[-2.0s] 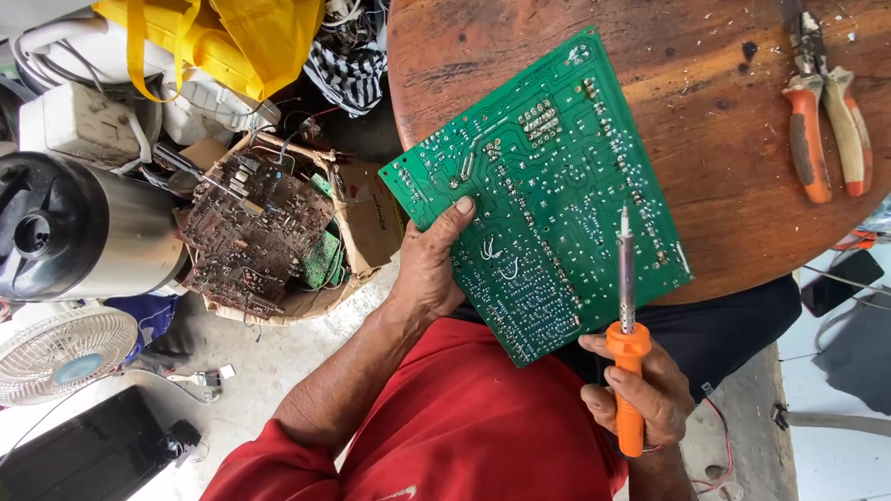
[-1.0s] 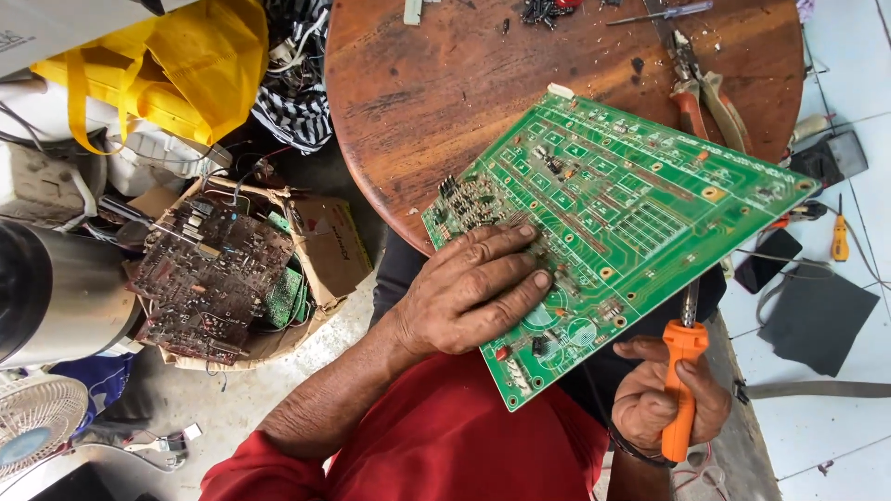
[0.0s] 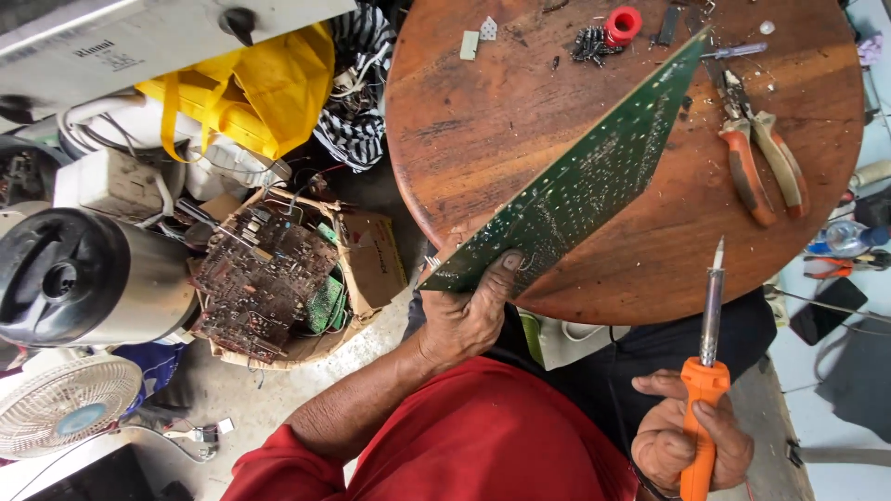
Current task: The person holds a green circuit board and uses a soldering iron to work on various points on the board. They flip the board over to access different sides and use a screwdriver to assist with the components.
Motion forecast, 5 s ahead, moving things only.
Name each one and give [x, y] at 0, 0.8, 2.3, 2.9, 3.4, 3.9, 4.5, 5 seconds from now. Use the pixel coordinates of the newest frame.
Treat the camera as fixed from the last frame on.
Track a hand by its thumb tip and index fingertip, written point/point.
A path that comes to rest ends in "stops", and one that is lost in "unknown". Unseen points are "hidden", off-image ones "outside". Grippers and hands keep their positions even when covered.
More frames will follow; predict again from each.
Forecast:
green circuit board: [578, 184] [560, 210] [555, 244] [559, 233] [555, 206] [530, 185] stops
orange-handled soldering iron: [706, 379] [569, 354] [594, 339] [601, 353] [614, 312] [569, 293] [558, 283] [563, 284]
left hand: [511, 254]/[512, 247] [491, 236]/[485, 209] [483, 219]/[488, 203] [491, 212]/[498, 190] [489, 180]/[492, 173] [478, 150]/[483, 156] [479, 150]/[483, 165] [478, 150]/[482, 166]
right hand: [680, 423]/[700, 402] [542, 417]/[557, 381] [581, 396]/[589, 357] [598, 419]/[608, 371] [599, 362]/[625, 327] [555, 327]/[565, 303] [548, 312]/[550, 300] [565, 312]/[567, 295]

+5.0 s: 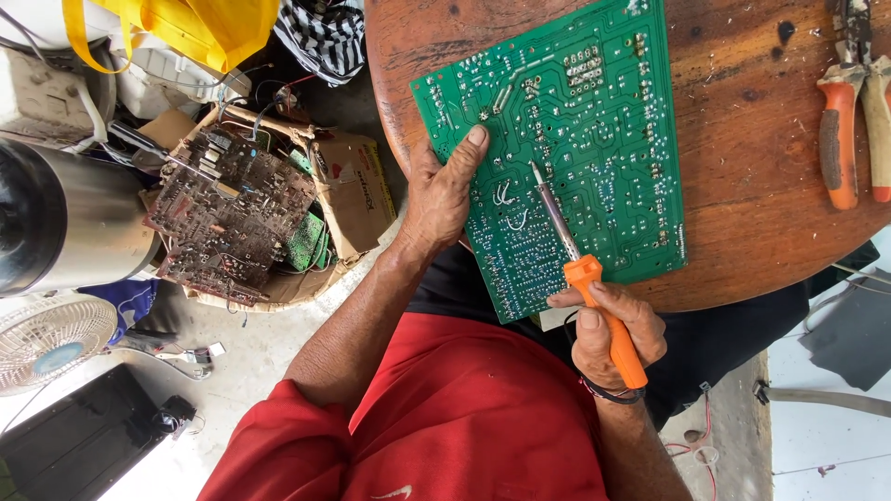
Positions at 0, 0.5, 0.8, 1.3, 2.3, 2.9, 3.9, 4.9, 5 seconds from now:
orange-handled soldering iron: [583, 274] [593, 272] [591, 268] [594, 267] [589, 272] [578, 276] [600, 265] [595, 252] [601, 250]
left hand: [496, 108]/[499, 128] [488, 110]/[491, 129] [488, 110]/[491, 130] [485, 113]/[489, 129] [480, 112]/[480, 132] [471, 120]/[470, 137] [493, 117]/[493, 132] stops
right hand: [583, 310]/[585, 286] [606, 307]/[607, 286] [601, 304]/[603, 283] [610, 300]/[608, 279] [597, 306]/[597, 284] [580, 310]/[581, 288] [602, 304]/[610, 281] [605, 288]/[610, 267] [618, 286]/[620, 261]

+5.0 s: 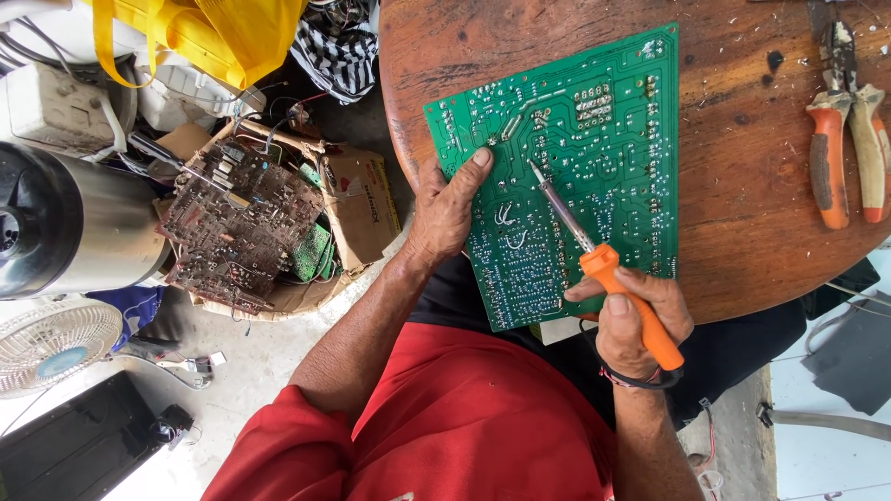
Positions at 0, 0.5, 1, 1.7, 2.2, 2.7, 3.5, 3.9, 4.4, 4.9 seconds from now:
orange-handled soldering iron: [600, 263] [601, 261] [598, 259] [597, 260] [590, 260] [589, 260] [581, 265] [571, 268] stops
right hand: [617, 298]/[619, 274] [614, 293]/[620, 269] [614, 292]/[618, 269] [611, 293]/[613, 271] [601, 295]/[607, 271] [596, 289]/[600, 266] [579, 295]/[588, 269] [567, 299]/[574, 280] stops

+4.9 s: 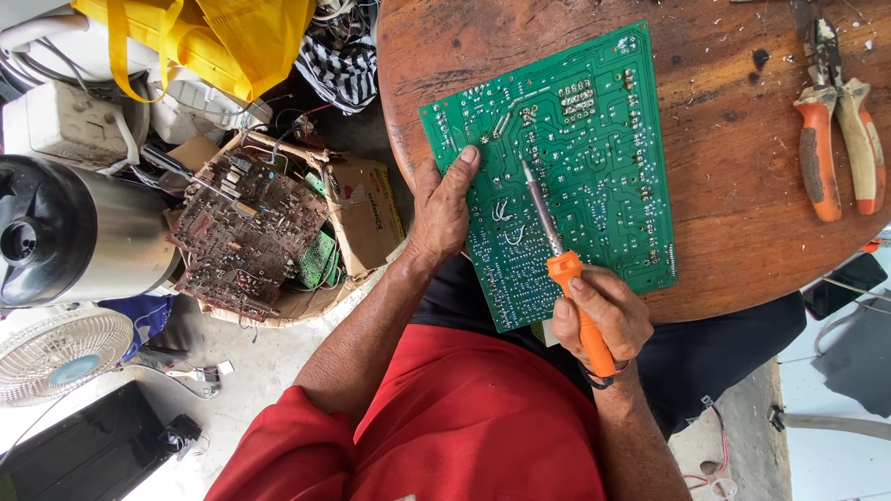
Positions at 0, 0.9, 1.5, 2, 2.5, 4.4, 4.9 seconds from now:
green circuit board: [555, 175] [556, 176] [556, 175] [591, 168] [739, 194] [845, 223] [851, 252]
orange-handled soldering iron: [565, 269] [577, 262] [580, 263] [668, 300] [833, 379] outside outside
small clear-handled screwdriver: outside outside outside outside outside hidden [770, 118]
left hand: [484, 133]/[489, 157] [483, 130]/[483, 154] [488, 141]/[492, 159] [521, 116]/[513, 125] [669, 114]/[701, 90] unknown
right hand: [563, 300]/[569, 281] [578, 292]/[584, 270] [579, 294]/[587, 270] [557, 358]/[637, 330] [729, 352]/[788, 415] outside outside

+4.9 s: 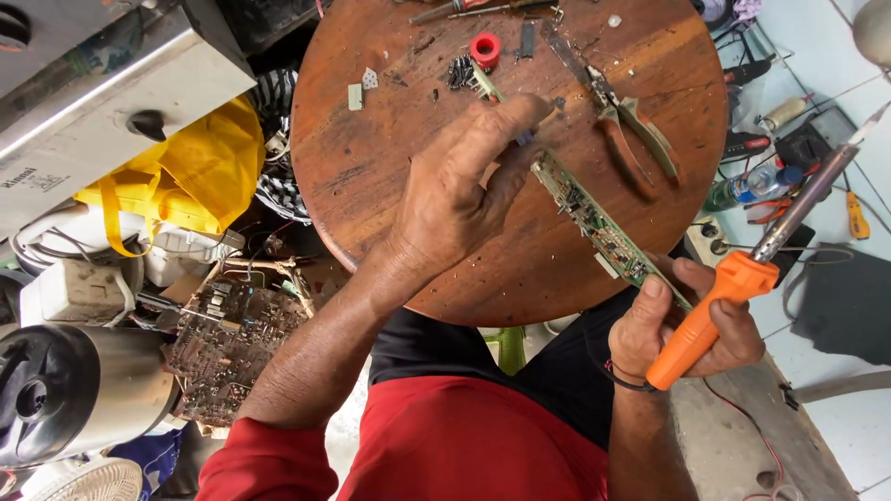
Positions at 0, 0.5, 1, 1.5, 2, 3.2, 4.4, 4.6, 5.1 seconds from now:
green circuit board: [581, 206] [569, 194] [570, 194] [569, 199] [517, 225] [468, 236] [485, 235] [509, 212] [498, 213]
orange-handled soldering iron: [748, 274] [741, 268] [737, 264] [725, 269] [607, 309] [541, 306] [564, 287] [593, 262] [578, 271]
small clear-handled screwdriver: [523, 139] hidden hidden hidden [431, 235] hidden [445, 242] hidden hidden
left hand: [535, 147]/[532, 104] [541, 161]/[537, 136] [537, 168]/[549, 144] [533, 172]/[550, 142] [440, 240]/[440, 218] [388, 271]/[398, 263] [418, 242]/[404, 247] [412, 202]/[418, 230] [409, 206]/[408, 232]
right hand: [663, 282]/[718, 309] [661, 281]/[718, 304] [658, 283]/[713, 303] [649, 289]/[706, 309] [542, 324]/[584, 339] [555, 345]/[541, 328] [573, 339]/[591, 300] [607, 313]/[627, 271] [596, 308]/[608, 273]

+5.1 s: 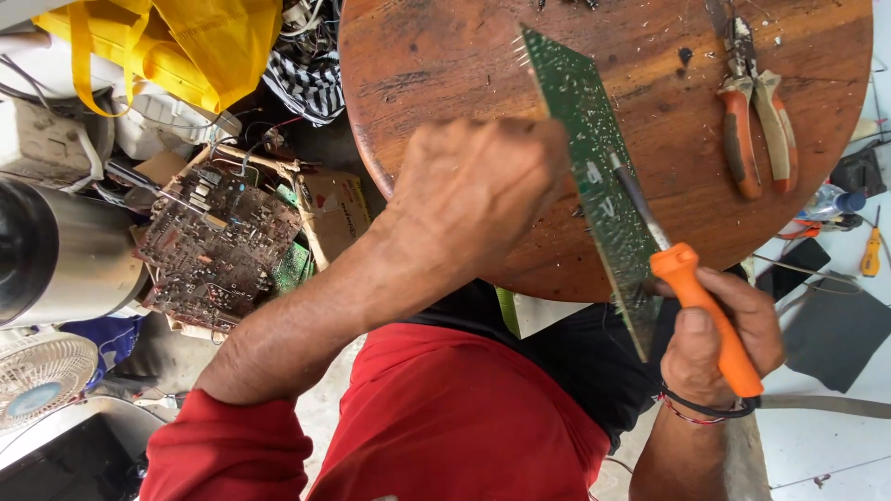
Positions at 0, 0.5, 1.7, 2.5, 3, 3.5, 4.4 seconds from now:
green circuit board: [596, 174] [564, 190] [562, 184] [562, 188] [565, 193] [601, 175] [593, 198]
orange-handled soldering iron: [675, 264] [596, 271] [581, 270] [592, 276] [566, 294] [702, 279] [690, 290]
small clear-handled screwdriver: hidden hidden hidden [454, 218] [459, 217] [507, 189] [513, 143]
left hand: [525, 145]/[515, 178] [467, 206]/[461, 194] [471, 202]/[460, 200] [464, 212]/[456, 213] [471, 214]/[454, 218] [498, 209]/[482, 203] [540, 147]/[510, 186]
right hand: [693, 312]/[707, 274] [599, 310]/[615, 282] [590, 303]/[598, 281] [567, 331]/[594, 301] [538, 335]/[557, 325] [630, 323]/[702, 318] [627, 346]/[692, 328]

